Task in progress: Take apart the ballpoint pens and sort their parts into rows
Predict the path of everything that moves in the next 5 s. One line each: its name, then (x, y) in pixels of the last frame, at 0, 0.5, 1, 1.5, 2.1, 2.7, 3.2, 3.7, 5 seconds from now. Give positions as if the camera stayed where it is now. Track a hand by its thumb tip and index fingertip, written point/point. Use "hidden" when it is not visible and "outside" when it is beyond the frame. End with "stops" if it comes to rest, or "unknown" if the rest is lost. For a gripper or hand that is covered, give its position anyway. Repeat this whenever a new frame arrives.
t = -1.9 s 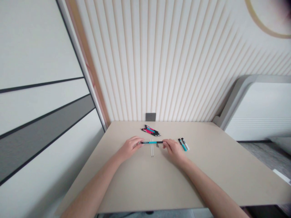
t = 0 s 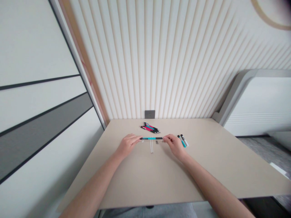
silver pen tip: hidden hidden hidden hidden hidden (166, 134) (167, 137) (166, 141) hidden
right hand: (164, 138)/(163, 141) (166, 137)/(165, 140) (164, 138)/(162, 145) (163, 139)/(162, 138) (165, 137)/(162, 136) (168, 134)/(166, 134) (170, 140)/(167, 138) (169, 142)/(165, 140) (164, 140)/(160, 141)

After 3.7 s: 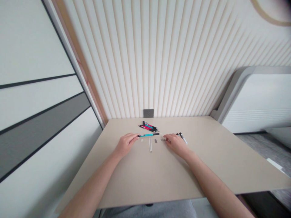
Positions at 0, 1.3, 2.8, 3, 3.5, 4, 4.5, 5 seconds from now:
teal pen barrel: (146, 136) (148, 139) stops
black pen grip: (156, 134) (158, 140) (158, 141) (159, 141) (158, 141) (159, 140) stops
left hand: (137, 138)/(140, 136) (138, 141)/(142, 137) (138, 141)/(142, 138) (140, 143)/(143, 139) (140, 143)/(143, 139) (141, 144)/(144, 141) (141, 143)/(143, 142) (140, 143)/(143, 139)
right hand: (168, 141)/(164, 138) (163, 139)/(159, 140) (161, 141)/(160, 146) (162, 140)/(162, 146) (161, 141)/(158, 144) (163, 140)/(162, 145) (161, 141)/(160, 142) (162, 140)/(160, 140)

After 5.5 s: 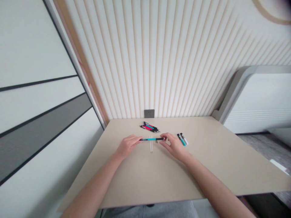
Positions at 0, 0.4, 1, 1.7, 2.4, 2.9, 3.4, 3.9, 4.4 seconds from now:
teal pen barrel: (148, 139) (148, 140) (148, 140) (144, 135) (142, 133) (143, 134) (148, 140) (149, 145) (149, 145)
black pen grip: (160, 139) (159, 139) (160, 140) (164, 137) (168, 136) (157, 154) stops
white ink refill: hidden hidden hidden (155, 136) (156, 135) (146, 156) stops
left hand: (140, 142)/(144, 139) (141, 143)/(144, 139) (141, 143)/(145, 139) (137, 138)/(140, 136) (134, 136)/(137, 133) (136, 137)/(138, 135) (141, 141)/(143, 140) (144, 143)/(144, 144) (144, 143)/(144, 143)
right hand: (162, 141)/(160, 138) (161, 142)/(159, 139) (161, 143)/(159, 140) (165, 139)/(161, 137) (167, 138)/(164, 136) (159, 156)/(155, 156) (158, 147)/(155, 142) (155, 150)/(152, 147) (155, 150)/(152, 150)

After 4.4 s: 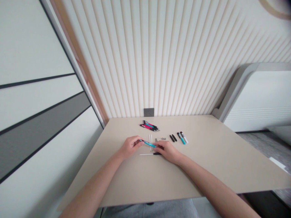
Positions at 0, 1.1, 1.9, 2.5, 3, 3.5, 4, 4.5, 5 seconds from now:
teal pen barrel: (148, 144) (135, 131) (137, 132) (139, 139) (153, 128) (190, 131) (187, 135) stops
left hand: (143, 142)/(144, 142) (131, 131)/(131, 131) (133, 132)/(133, 132) (139, 138)/(139, 139) (137, 137)/(140, 134) (141, 141)/(143, 141) (145, 149)/(145, 147) (146, 154)/(143, 152) (146, 154)/(144, 154)
right hand: (155, 149)/(152, 148) (149, 141)/(150, 143) (145, 141)/(148, 141) (141, 143)/(141, 142) (155, 130)/(154, 129) (190, 132)/(189, 133) (188, 136)/(188, 136) (187, 134)/(187, 135) (159, 154)/(157, 150)

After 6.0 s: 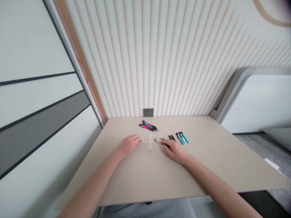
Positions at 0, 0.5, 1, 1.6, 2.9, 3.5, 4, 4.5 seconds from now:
black pen grip: (165, 145) (165, 147) (163, 150) (163, 150) (163, 151) (163, 150) (160, 148) (157, 151)
white ink refill: (150, 142) (152, 148) (151, 147) (150, 143) stops
left hand: (142, 142)/(142, 143) (145, 146)/(144, 146) (144, 143)/(144, 144) (146, 144)/(149, 139) (150, 155)/(151, 146) (150, 152)/(152, 147) (150, 151)/(152, 148) (152, 152)/(151, 152)
right hand: (165, 147)/(159, 144) (163, 148)/(158, 146) (160, 153)/(156, 153) (159, 151)/(157, 152) (159, 152)/(157, 152) (159, 153)/(156, 150) (158, 152)/(155, 147) (156, 154)/(154, 148)

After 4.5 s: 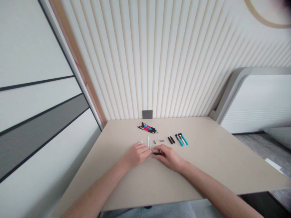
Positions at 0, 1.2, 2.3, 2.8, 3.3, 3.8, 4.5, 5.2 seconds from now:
black pen grip: (156, 154) (156, 152) (156, 150) (156, 149) (158, 149) (157, 150) (160, 150) (178, 139)
small metal spring: hidden hidden (152, 153) (153, 154) (159, 145) (157, 143) stops
left hand: (151, 155)/(151, 154) (151, 154)/(151, 153) (151, 154)/(147, 155) (152, 154)/(149, 156) (150, 153)/(149, 151) (151, 153)/(149, 152) (150, 153)/(149, 150) (139, 142)/(141, 141)
right hand: (156, 157)/(154, 150) (160, 153)/(156, 152) (157, 156)/(156, 155) (157, 155)/(156, 156) (162, 146)/(162, 149) (159, 148)/(159, 148) (159, 152)/(157, 150) (176, 138)/(175, 139)

